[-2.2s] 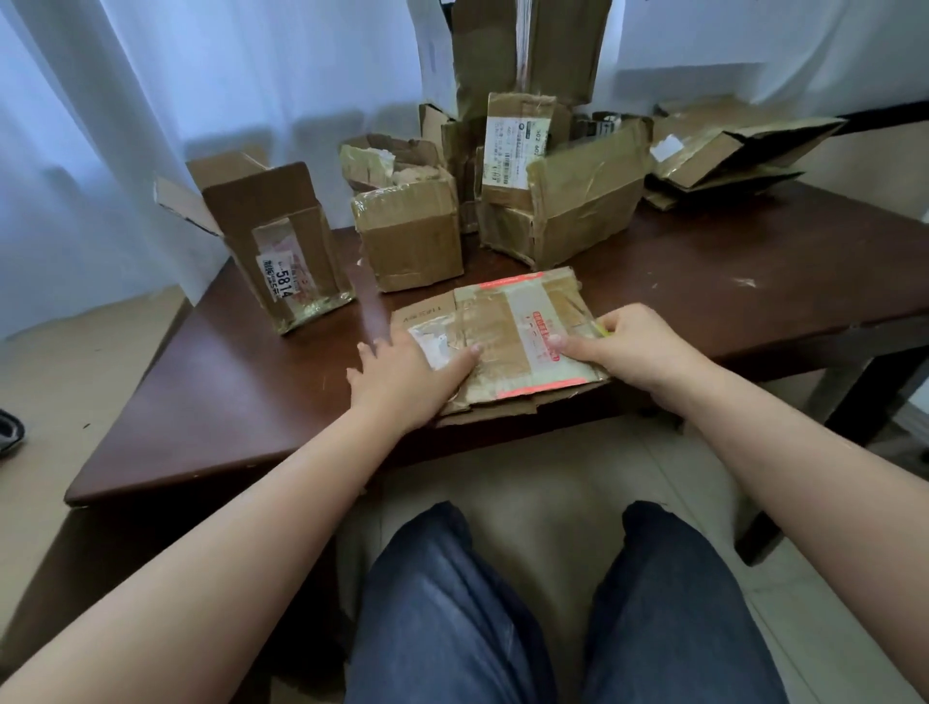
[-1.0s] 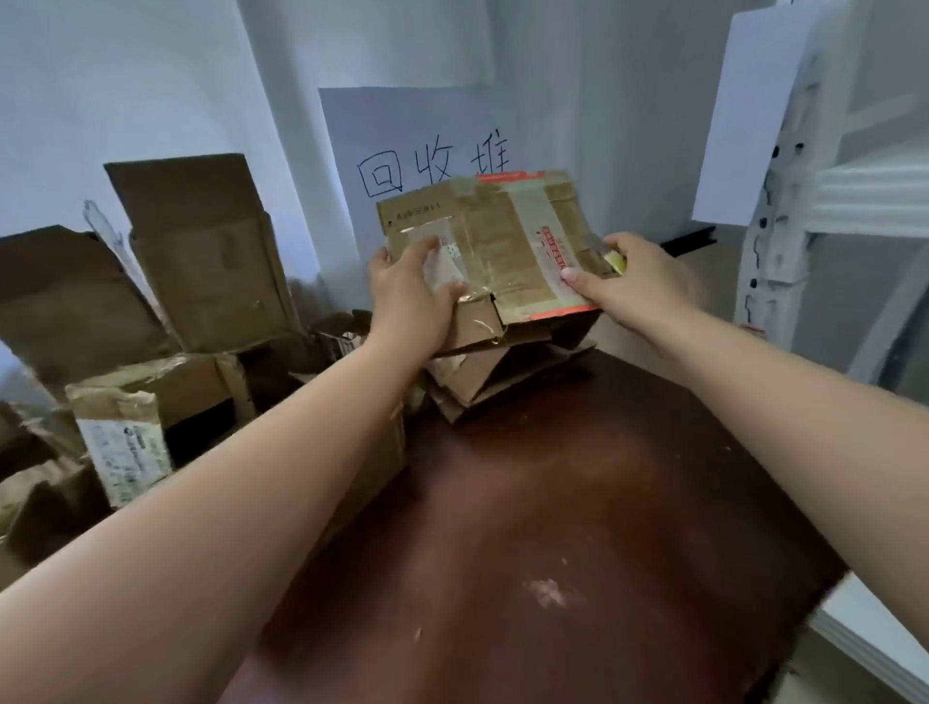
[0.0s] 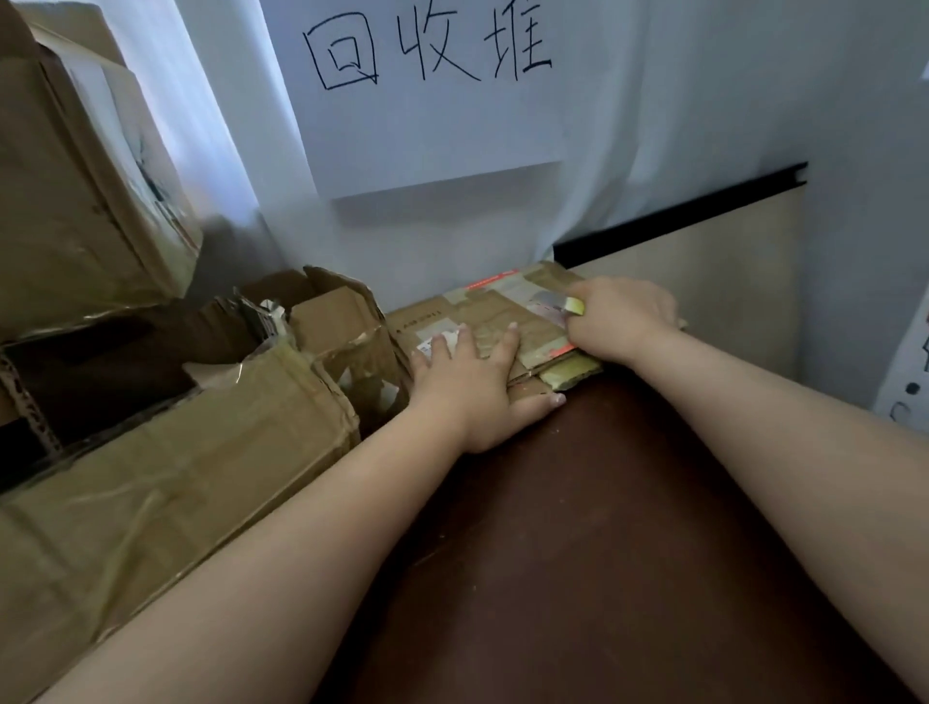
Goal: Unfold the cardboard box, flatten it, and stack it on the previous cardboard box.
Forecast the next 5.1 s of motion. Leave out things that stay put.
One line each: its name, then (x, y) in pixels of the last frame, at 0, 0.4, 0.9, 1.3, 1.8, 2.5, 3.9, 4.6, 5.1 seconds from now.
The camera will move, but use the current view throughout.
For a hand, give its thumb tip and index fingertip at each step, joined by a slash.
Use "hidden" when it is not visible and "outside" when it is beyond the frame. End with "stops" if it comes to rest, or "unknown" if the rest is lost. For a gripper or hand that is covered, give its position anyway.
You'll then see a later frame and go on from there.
flattened cardboard box with red-edged tape: (491, 327) (494, 318) (493, 254) (487, 275) stops
cardboard box with white 060 label and red stickers: (80, 181) (80, 181) (80, 181) (80, 181) (80, 181) (29, 29) hidden hidden outside
yellow utility knife: (572, 305) (585, 296) (637, 247) (528, 308) (54, 233) outside hidden hidden hidden
left hand: (556, 395)/(514, 318) (561, 395)/(500, 329) (554, 362)/(469, 236) (319, 474)/(277, 313) unknown
right hand: (561, 308)/(558, 304) (571, 296)/(569, 290) (621, 229)/(598, 218) (460, 287)/(479, 361) outside/(62, 306) outside unknown

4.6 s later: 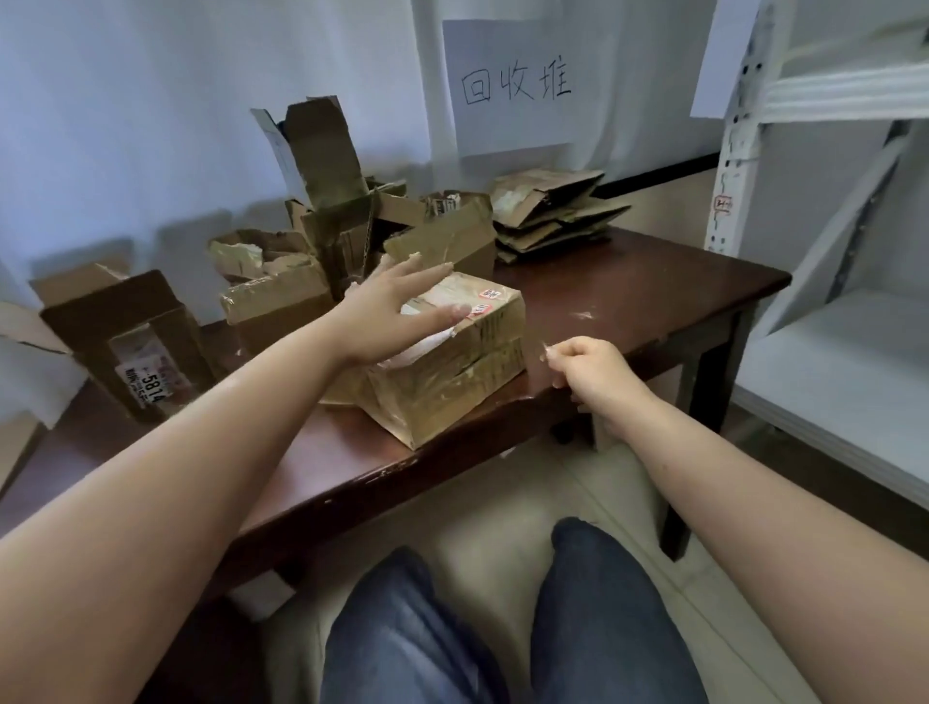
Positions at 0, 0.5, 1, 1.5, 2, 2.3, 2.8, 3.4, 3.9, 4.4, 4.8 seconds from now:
cardboard box with white 060 label and red stickers: (438, 356) (463, 361) (467, 361) (465, 359) (465, 357) (463, 360) (437, 364) (501, 337) stops
yellow utility knife: (547, 353) (561, 346) (553, 342) (526, 362) (485, 396) (478, 418) (533, 391) (603, 355) (600, 356) (585, 360) (580, 388)
left hand: (468, 310)/(456, 268) (498, 319)/(499, 291) (490, 311)/(498, 289) (495, 313)/(498, 291) (493, 311)/(495, 291) (492, 314)/(506, 318) (466, 356)/(477, 310) (537, 320)/(532, 281) (532, 319)/(530, 280) stops
right hand: (549, 348)/(540, 360) (559, 342)/(560, 332) (556, 341)/(556, 330) (524, 361)/(527, 347) (484, 396)/(486, 377) (478, 415)/(477, 397) (528, 369)/(525, 374) (595, 348)/(587, 343) (593, 349)/(583, 337) (586, 365)/(578, 340) (588, 396)/(581, 374)

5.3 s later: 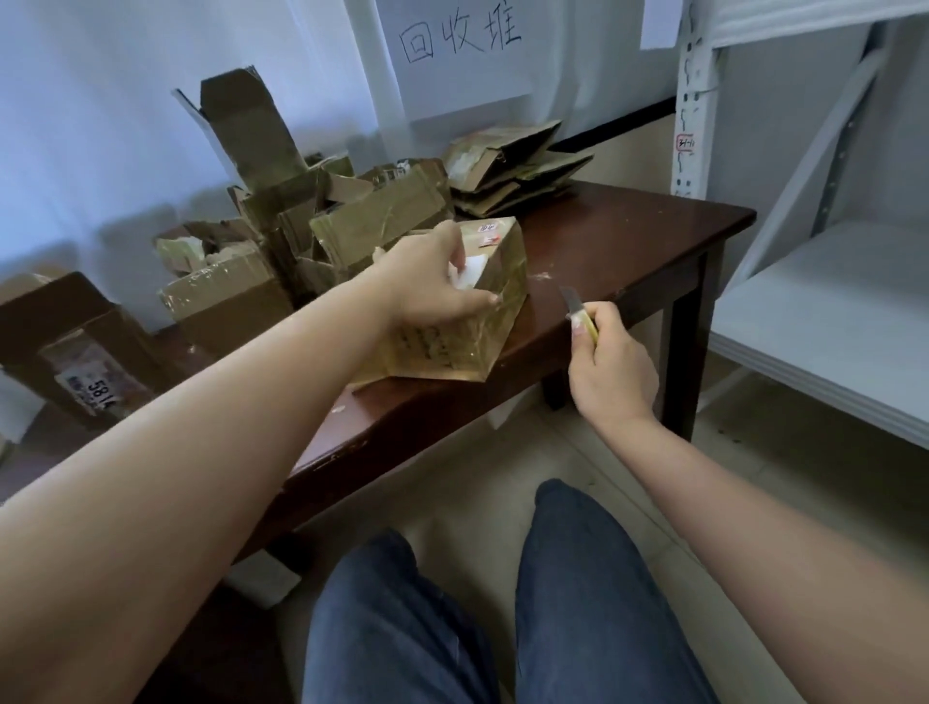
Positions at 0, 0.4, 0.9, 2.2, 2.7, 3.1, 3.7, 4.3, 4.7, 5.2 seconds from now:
cardboard box with white 060 label and red stickers: (447, 308) (424, 320) (427, 322) (427, 318) (422, 318) (417, 318) (410, 309) (393, 303) (389, 301) (401, 299)
yellow utility knife: (584, 318) (564, 326) (549, 318) hidden hidden hidden hidden hidden hidden hidden
left hand: (501, 285)/(459, 269) (412, 315)/(430, 292) (475, 289)/(484, 247) (416, 352)/(405, 283) (409, 342)/(403, 285) (378, 336)/(388, 288) (377, 328)/(394, 241) (374, 326)/(376, 223) (378, 320)/(388, 216) (344, 314)/(358, 255)
right hand: (582, 316)/(579, 315) (557, 320)/(553, 322) (539, 305)/(529, 309) (479, 301)/(496, 256) (482, 320)/(470, 271) (485, 326)/(478, 269) (460, 303)/(451, 247) (441, 279)/(437, 240) (427, 279)/(417, 236) (446, 264)/(436, 240)

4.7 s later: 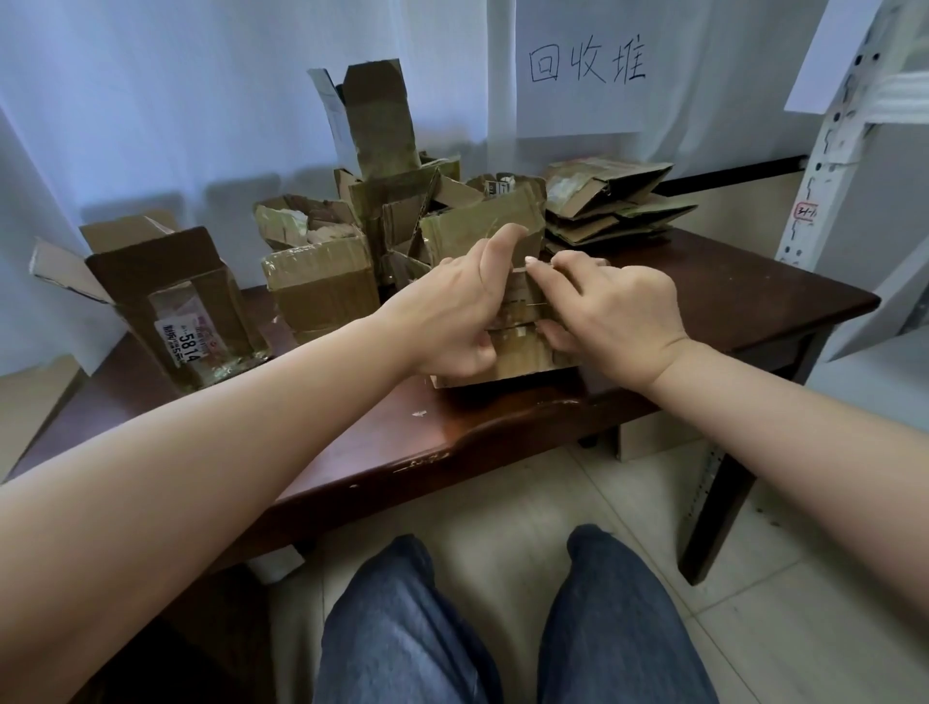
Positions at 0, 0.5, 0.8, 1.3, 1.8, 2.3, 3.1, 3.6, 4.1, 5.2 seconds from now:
cardboard box with white 060 label and red stickers: (505, 319) (510, 319) (520, 320) (532, 323) (533, 322) (536, 329) (535, 329) (532, 329) (521, 330) (536, 313)
yellow utility knife: hidden hidden (531, 351) (509, 362) (499, 359) (591, 340) (662, 332) (617, 340) (575, 329) (586, 322)
left hand: (492, 337)/(531, 236) (450, 321)/(476, 265) (493, 317)/(505, 290) (516, 309)/(526, 283) (515, 309)/(527, 285) (512, 314)/(525, 286) (517, 312)/(524, 285) (521, 310)/(525, 285) (515, 308)/(527, 286) (535, 342)/(513, 259)
right hand: (547, 305)/(544, 260) (567, 293)/(560, 267) (558, 352)/(536, 337) (518, 360)/(526, 360) (517, 359)/(520, 358) (623, 351)/(626, 353) (640, 327)/(656, 323) (583, 351)/(579, 348) (581, 345)/(579, 288) (582, 309)/(565, 257)

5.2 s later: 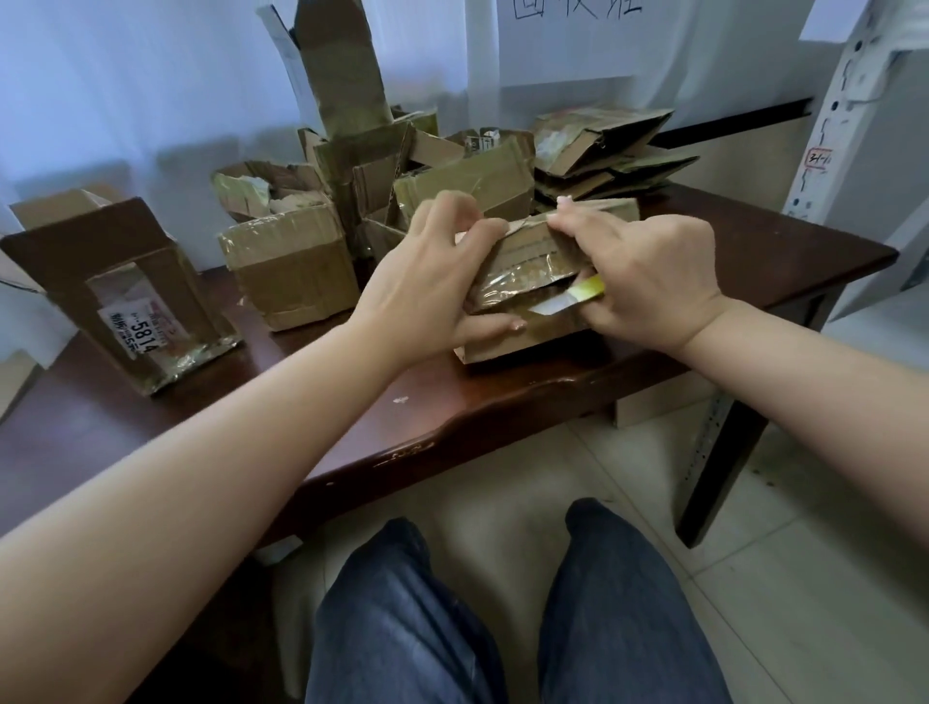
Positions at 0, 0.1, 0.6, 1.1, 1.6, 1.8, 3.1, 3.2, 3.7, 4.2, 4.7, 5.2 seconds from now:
cardboard box with white 060 label and red stickers: (525, 283) (529, 282) (524, 264) (536, 295) (535, 298) (536, 297) (537, 289) (538, 292) (551, 308) (567, 317) (532, 348) (535, 345)
yellow utility knife: (582, 292) (592, 297) (603, 258) (614, 298) (712, 279) (605, 354) (623, 290) (628, 294) (690, 298) (793, 278) (638, 324) (656, 314)
left hand: (525, 316)/(497, 222) (519, 295)/(498, 216) (490, 254)/(474, 200) (525, 328)/(507, 262) (520, 254)/(487, 280) (516, 255)/(471, 292) (504, 271)/(487, 268) (500, 280)/(487, 268) (486, 348)/(514, 282) (556, 391)/(587, 311) (555, 375)/(555, 324) (549, 355)/(496, 310)
right hand: (578, 276)/(556, 217) (583, 266)/(569, 211) (594, 245)/(618, 172) (632, 312)/(642, 253) (665, 241)/(678, 247) (564, 339)/(553, 306) (582, 278)/(644, 242) (592, 282)/(645, 242) (659, 288)/(655, 272) (757, 281)/(723, 273) (606, 314)/(613, 300) (602, 311)/(667, 327)

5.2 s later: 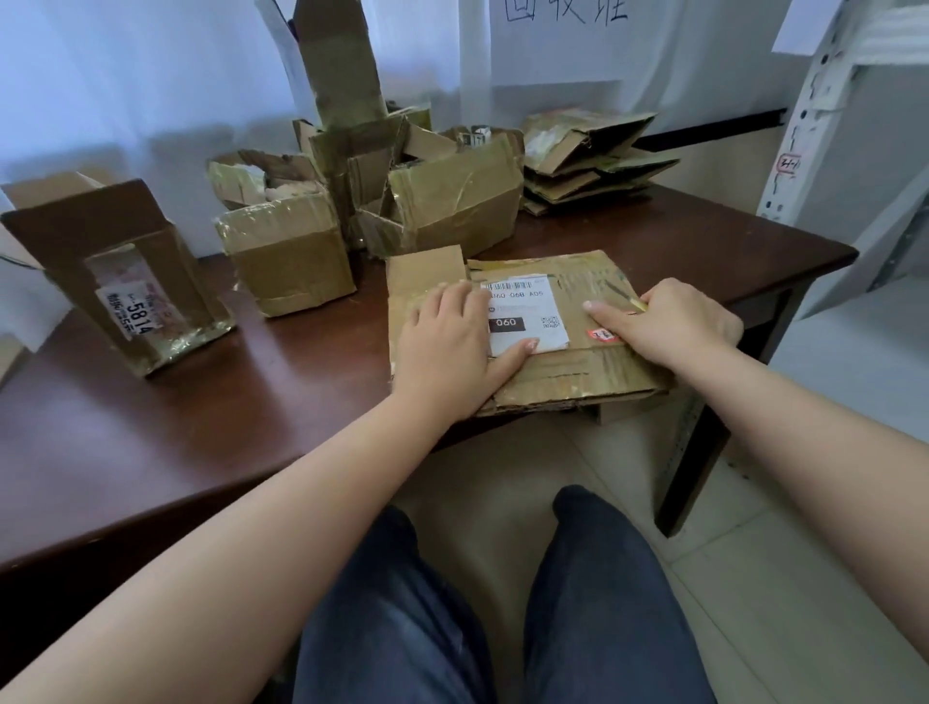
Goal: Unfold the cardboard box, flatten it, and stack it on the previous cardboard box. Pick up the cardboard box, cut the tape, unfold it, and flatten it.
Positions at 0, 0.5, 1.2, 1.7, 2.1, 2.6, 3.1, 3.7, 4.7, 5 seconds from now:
cardboard box with white 060 label and red stickers: (523, 331) (548, 302) (611, 105) (578, 96) (578, 143) (571, 167) (578, 151) (590, 111) (579, 95) (579, 95)
wide open cardboard box with taped flap: (443, 196) (443, 196) (443, 196) (443, 196) (443, 196) (443, 196) (443, 196) (443, 196) (460, 184) (444, 180)
yellow utility knife: (636, 303) (663, 286) (716, 106) (630, 97) (624, 145) (617, 169) (625, 153) (634, 116) (542, 139) (518, 111)
left hand: (535, 337)/(486, 297) (478, 320)/(428, 278) (542, 120)/(537, 95) (544, 108)/(534, 101) (589, 144)/(564, 141) (583, 180)/(560, 170) (581, 160)/(547, 168) (584, 131)/(558, 128) (430, 152)/(430, 143) (386, 142)/(396, 128)
right hand: (585, 299)/(647, 317) (619, 273)/(678, 292) (686, 86)/(722, 90) (613, 85)/(610, 87) (609, 139)/(616, 161) (612, 162)/(613, 165) (615, 146)/(615, 145) (623, 109)/(623, 123) (523, 126)/(531, 148) (504, 104)/(537, 156)

